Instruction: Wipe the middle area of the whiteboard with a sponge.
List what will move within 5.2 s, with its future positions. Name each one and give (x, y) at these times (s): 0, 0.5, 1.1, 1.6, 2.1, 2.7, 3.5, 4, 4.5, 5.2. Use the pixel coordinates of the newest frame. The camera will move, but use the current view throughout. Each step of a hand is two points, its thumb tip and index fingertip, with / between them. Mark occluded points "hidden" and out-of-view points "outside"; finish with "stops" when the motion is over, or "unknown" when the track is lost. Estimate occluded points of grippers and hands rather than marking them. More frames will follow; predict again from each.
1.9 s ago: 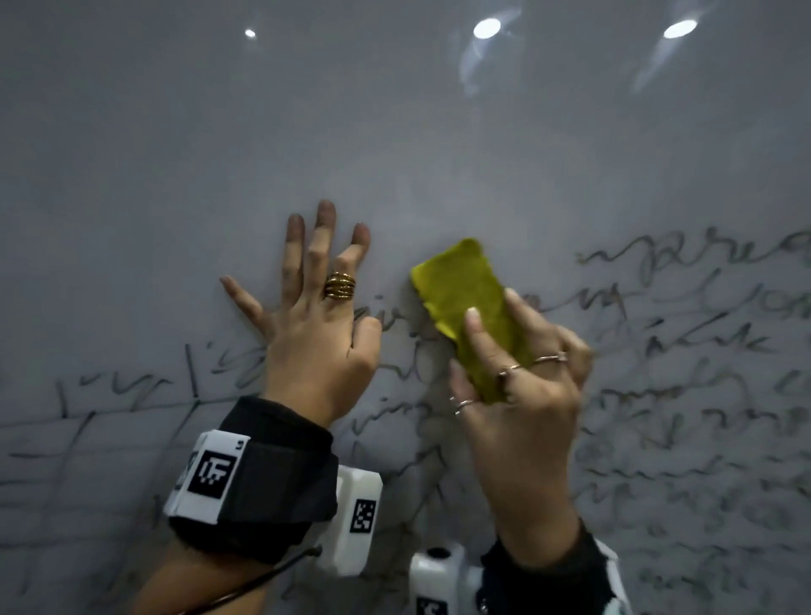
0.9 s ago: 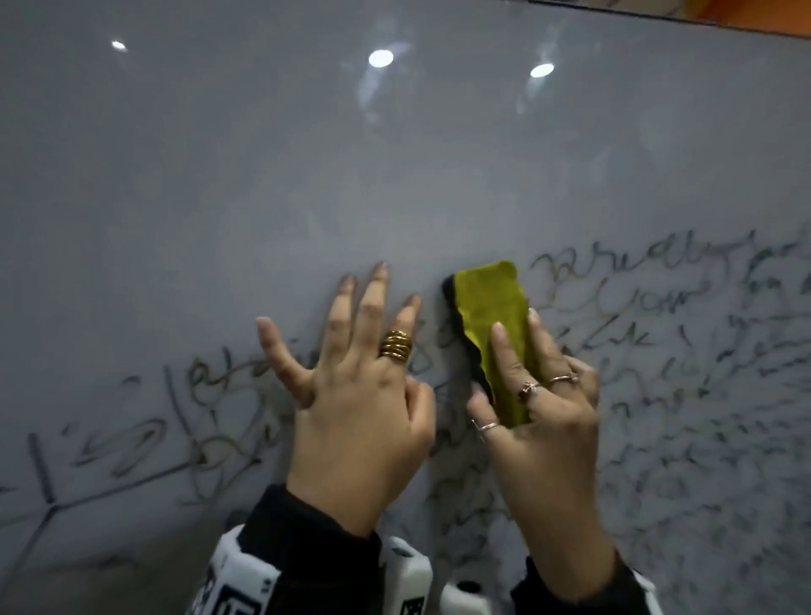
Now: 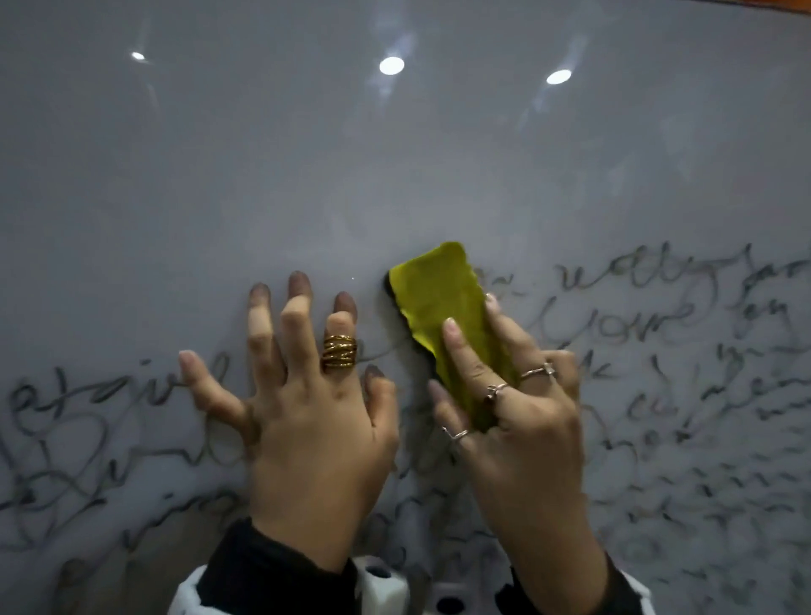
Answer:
yellow and black sponge: (451, 332) (511, 323) (568, 322) (466, 341) (526, 360) (644, 344) (695, 334) (724, 294) (704, 294) (757, 303)
left hand: (367, 380)/(342, 328) (385, 358)/(341, 320) (365, 369)/(346, 324) (365, 394)/(347, 317) (369, 398)/(348, 311) (356, 408)/(347, 310) (515, 364)/(505, 287) (507, 365)/(504, 288) (514, 367)/(509, 289) (518, 369)/(503, 292)
right hand: (443, 377)/(460, 318) (497, 372)/(520, 312) (542, 364)/(555, 307) (464, 387)/(459, 327) (512, 415)/(519, 345) (611, 377)/(646, 327) (666, 366)/(684, 315) (695, 323)/(734, 275) (675, 330)/(684, 281) (731, 330)/(760, 284)

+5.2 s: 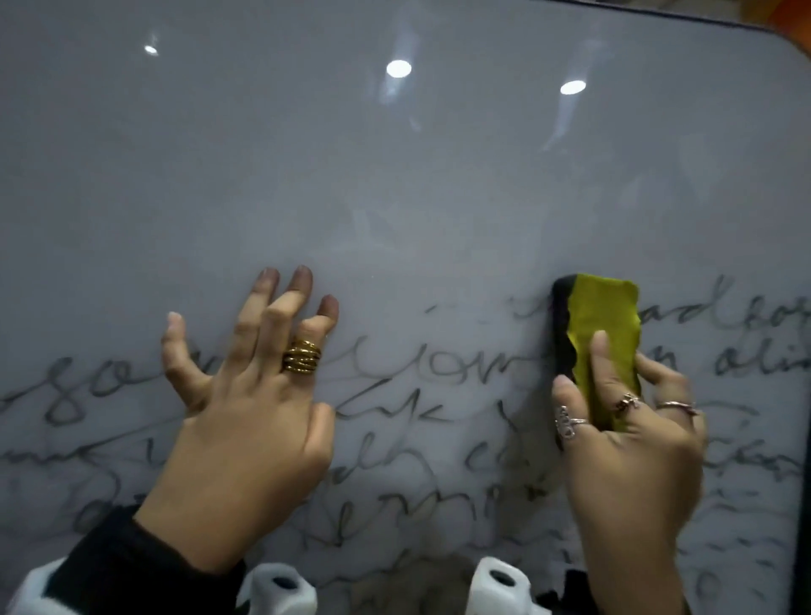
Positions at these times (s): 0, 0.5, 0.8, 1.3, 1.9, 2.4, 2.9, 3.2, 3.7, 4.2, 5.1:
yellow and black sponge: (598, 353) (591, 370) (513, 369) (676, 382) (608, 356) (574, 365) (576, 387) (637, 374) (605, 403) (708, 378) (677, 420)
left hand: (310, 405)/(331, 316) (306, 414)/(339, 319) (323, 421)/(346, 315) (440, 405)/(427, 293) (481, 385)/(471, 304) (492, 388)/(475, 304) (489, 391)/(475, 307) (494, 389)/(474, 305) (516, 367)/(480, 295) (615, 379)/(590, 327) (543, 371)/(531, 284)
right hand: (564, 381)/(608, 330) (550, 392)/(593, 350) (484, 412)/(503, 350) (644, 407)/(681, 359) (578, 396)/(604, 336) (552, 405)/(569, 343) (557, 435)/(563, 369) (612, 411)/(623, 352) (599, 449)/(591, 384) (710, 419)/(697, 361) (663, 447)/(661, 405)

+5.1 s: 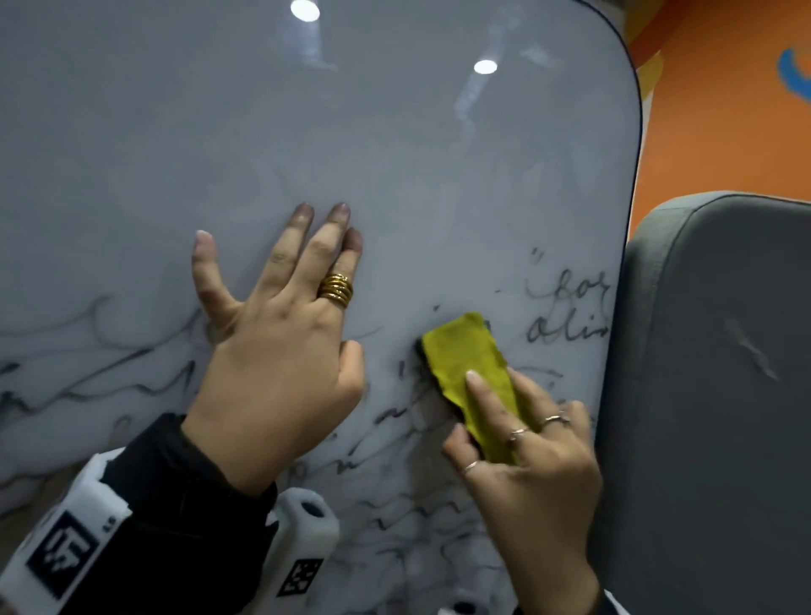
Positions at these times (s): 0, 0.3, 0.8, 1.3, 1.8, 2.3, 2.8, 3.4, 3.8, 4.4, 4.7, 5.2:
yellow and black sponge: (474, 385) (458, 365) (467, 387) (534, 354) (549, 333) (590, 359) (584, 337) (617, 352) (579, 399) (573, 386) (502, 386) (497, 399)
left hand: (340, 339)/(344, 246) (353, 337)/(348, 245) (367, 338)/(348, 245) (440, 367)/(436, 284) (437, 373)/(435, 285) (435, 370)/(431, 282) (436, 370)/(431, 278) (436, 367)/(433, 267) (432, 370)/(430, 275) (419, 366)/(432, 275) (418, 367)/(427, 282) (424, 359)/(440, 264)
right hand: (460, 412)/(462, 371) (445, 391)/(453, 348) (453, 417)/(463, 374) (522, 372)/(539, 342) (531, 349)/(551, 321) (567, 365)/(591, 354) (566, 353)/(587, 332) (608, 348)/(629, 332) (573, 395)/(592, 378) (564, 364)/(585, 366) (484, 380)/(524, 326) (468, 396)/(510, 334)

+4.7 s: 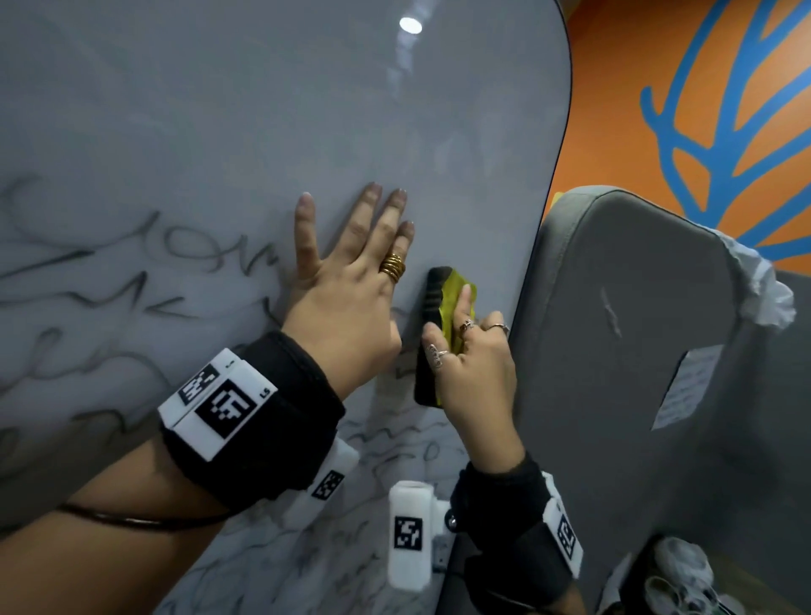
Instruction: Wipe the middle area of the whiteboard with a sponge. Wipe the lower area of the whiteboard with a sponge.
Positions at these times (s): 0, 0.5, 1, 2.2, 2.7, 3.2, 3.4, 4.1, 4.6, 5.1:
yellow and black sponge: (444, 327) (440, 338) (432, 353) (478, 365) (463, 338) (445, 293) (410, 357) (430, 349) (422, 366) (390, 385)
left hand: (383, 302)/(389, 224) (388, 295)/(408, 207) (337, 331)/(350, 223) (338, 330)/(356, 217) (343, 327)/(354, 215) (336, 321)/(354, 210) (327, 328)/(352, 215) (316, 325)/(349, 220) (368, 312)/(370, 241) (394, 364)/(346, 382)
right hand: (430, 321)/(465, 277) (416, 334)/(455, 282) (411, 361)/(448, 321) (460, 364)/(485, 328) (443, 341)/(469, 299) (422, 293)/(454, 250) (389, 374)/(410, 312) (401, 347)/(434, 296) (402, 381)/(467, 314) (372, 409)/(445, 353)

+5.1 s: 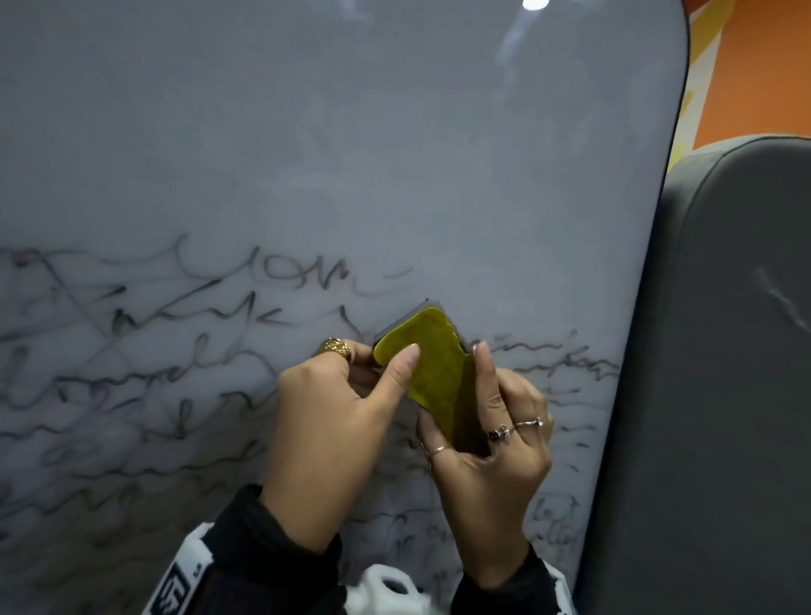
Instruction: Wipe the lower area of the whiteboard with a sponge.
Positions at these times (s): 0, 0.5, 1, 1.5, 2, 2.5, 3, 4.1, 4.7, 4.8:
yellow and black sponge: (433, 375) (398, 384) (381, 323) (362, 290) (303, 299) (163, 306) (27, 274) outside outside outside
left hand: (423, 354)/(396, 372) (377, 331)/(361, 331) (426, 343)/(365, 276) (407, 315)/(428, 264) (332, 325)/(344, 256) (194, 348)/(234, 259) (79, 319)/(120, 217) outside outside outside
right hand: (426, 399)/(490, 347) (435, 409)/(469, 352) (434, 411)/(420, 372) (463, 341)/(471, 274) (418, 338)/(461, 273) (395, 325)/(427, 271) (326, 342)/(352, 283) (123, 330)/(171, 267) outside outside

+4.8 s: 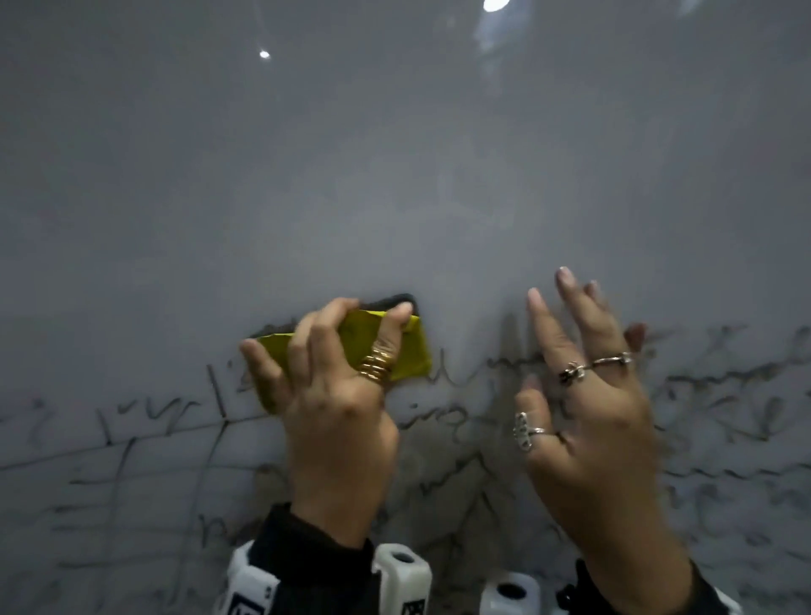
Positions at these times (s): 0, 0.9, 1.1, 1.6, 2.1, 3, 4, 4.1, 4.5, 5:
yellow and black sponge: (340, 353) (157, 371) (271, 345) (115, 399) (139, 419) outside outside outside outside outside
left hand: (369, 398)/(402, 300) (201, 414)/(198, 316) (312, 387)/(335, 309) (144, 439)/(163, 361) (174, 443)/(191, 375) outside outside outside outside outside
right hand: (536, 380)/(536, 292) (397, 385)/(416, 313) (389, 387)/(416, 313) (222, 433)/(236, 342) (227, 428)/(255, 348) (120, 444)/(163, 371) (34, 454)/(82, 376) (28, 456)/(84, 376) (33, 464)/(83, 379) (37, 467)/(86, 379)

